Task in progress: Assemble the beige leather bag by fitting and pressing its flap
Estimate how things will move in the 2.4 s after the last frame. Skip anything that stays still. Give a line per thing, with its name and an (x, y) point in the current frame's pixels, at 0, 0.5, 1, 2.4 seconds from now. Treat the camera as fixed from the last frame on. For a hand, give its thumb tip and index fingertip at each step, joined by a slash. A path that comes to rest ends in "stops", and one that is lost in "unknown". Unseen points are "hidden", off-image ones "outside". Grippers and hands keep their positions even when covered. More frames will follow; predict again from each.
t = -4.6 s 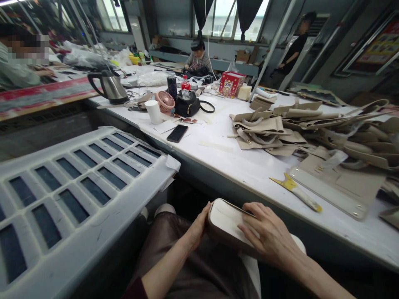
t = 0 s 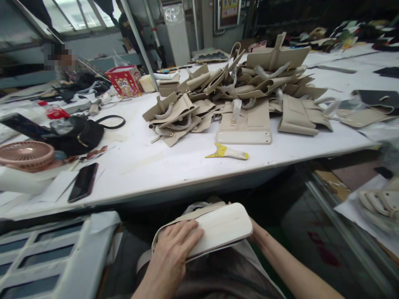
left hand: (177, 241)/(199, 229) (232, 235)/(236, 228) (248, 243)/(248, 221) (236, 231)/(245, 223)

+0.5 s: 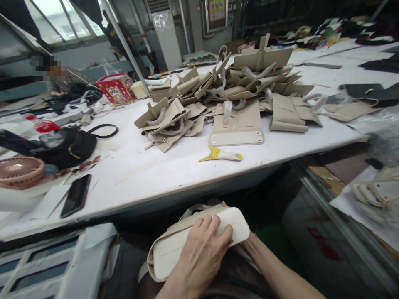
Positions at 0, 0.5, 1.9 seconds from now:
beige leather bag with cream oval panel: (198, 242) (201, 241) (205, 246)
left hand: (227, 241)/(231, 233) (242, 249)/(243, 225) (230, 237)/(240, 228)

